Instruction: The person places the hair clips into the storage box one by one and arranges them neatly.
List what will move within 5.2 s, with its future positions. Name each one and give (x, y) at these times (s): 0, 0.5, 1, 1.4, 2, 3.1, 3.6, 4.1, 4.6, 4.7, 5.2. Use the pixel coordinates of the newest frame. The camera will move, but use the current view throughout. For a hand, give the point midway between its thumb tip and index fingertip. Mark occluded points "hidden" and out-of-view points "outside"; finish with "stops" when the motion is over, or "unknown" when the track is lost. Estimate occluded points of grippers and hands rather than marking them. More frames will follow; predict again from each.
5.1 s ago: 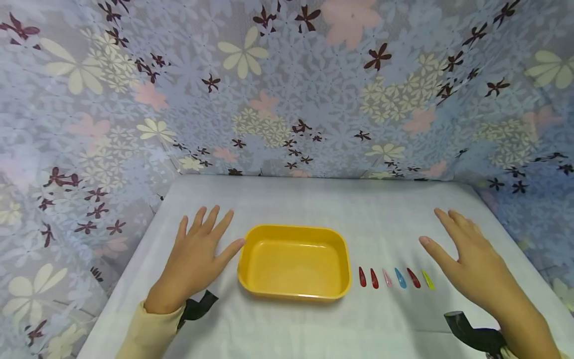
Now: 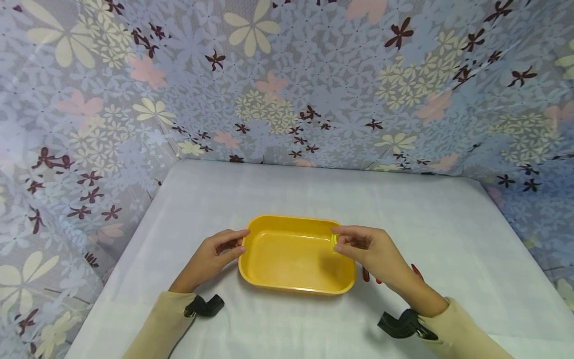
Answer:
yellow hair clip: (334, 240) (307, 237) (280, 241) (267, 244) (256, 252) stops
right hand: (340, 238) (312, 237) (284, 240) (273, 244) (262, 253) (263, 249) (294, 227) (376, 221) (429, 251) (429, 258) (426, 268)

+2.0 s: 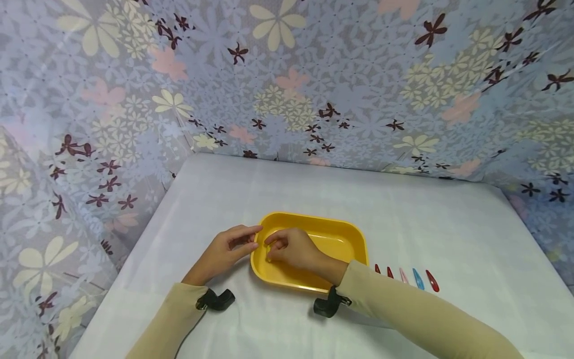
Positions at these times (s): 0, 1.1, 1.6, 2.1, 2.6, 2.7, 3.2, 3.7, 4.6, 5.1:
right hand: (274, 250) (274, 246) (309, 226) (393, 225) (446, 259) (446, 266) (442, 276) (437, 279) (433, 278) (431, 280)

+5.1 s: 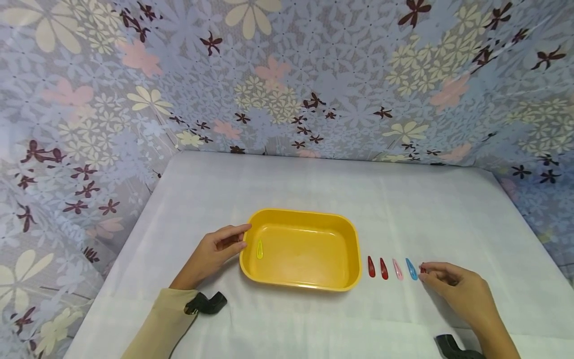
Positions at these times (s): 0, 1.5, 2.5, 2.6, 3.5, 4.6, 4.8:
red hair clip: (423, 270) (401, 251) (327, 235) (319, 234) (279, 243) (272, 246) (272, 246)
right hand: (424, 268) (405, 245) (332, 231) (326, 230) (285, 240) (277, 247) (276, 248)

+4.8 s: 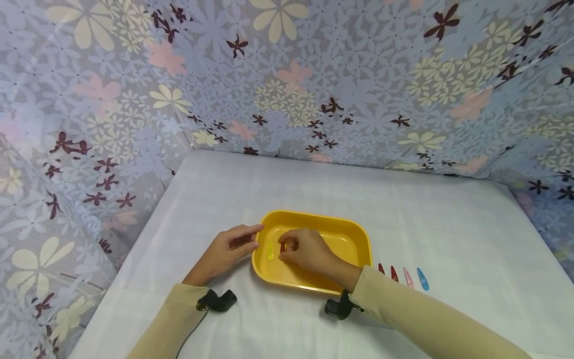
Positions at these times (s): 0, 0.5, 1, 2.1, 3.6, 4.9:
right hand: (286, 250) (295, 225) (397, 210) (430, 269) (422, 271) (422, 261)

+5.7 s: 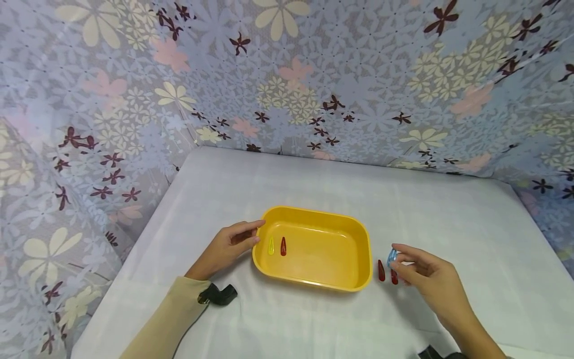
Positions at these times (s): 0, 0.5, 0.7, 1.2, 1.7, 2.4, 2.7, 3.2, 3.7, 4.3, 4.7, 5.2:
blue hair clip: (392, 257) (365, 246) (352, 241) (317, 236) (301, 239) (294, 246) stops
right hand: (397, 252) (371, 240) (357, 238) (322, 235) (305, 238) (299, 246) (298, 245) (297, 247) (299, 242) (347, 216) (402, 226) (428, 258)

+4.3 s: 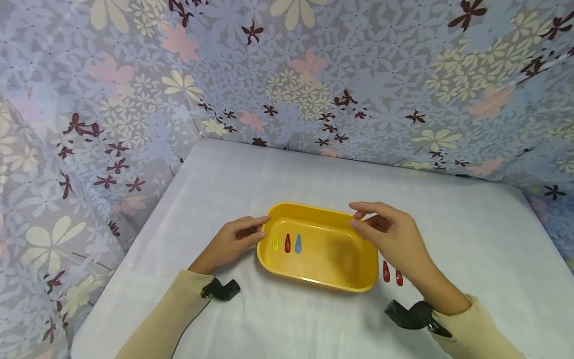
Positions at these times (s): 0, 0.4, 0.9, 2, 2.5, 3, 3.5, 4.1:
right hand: (356, 216) (411, 229) (435, 262) (415, 272) (416, 273) (415, 271) (416, 269) (420, 266)

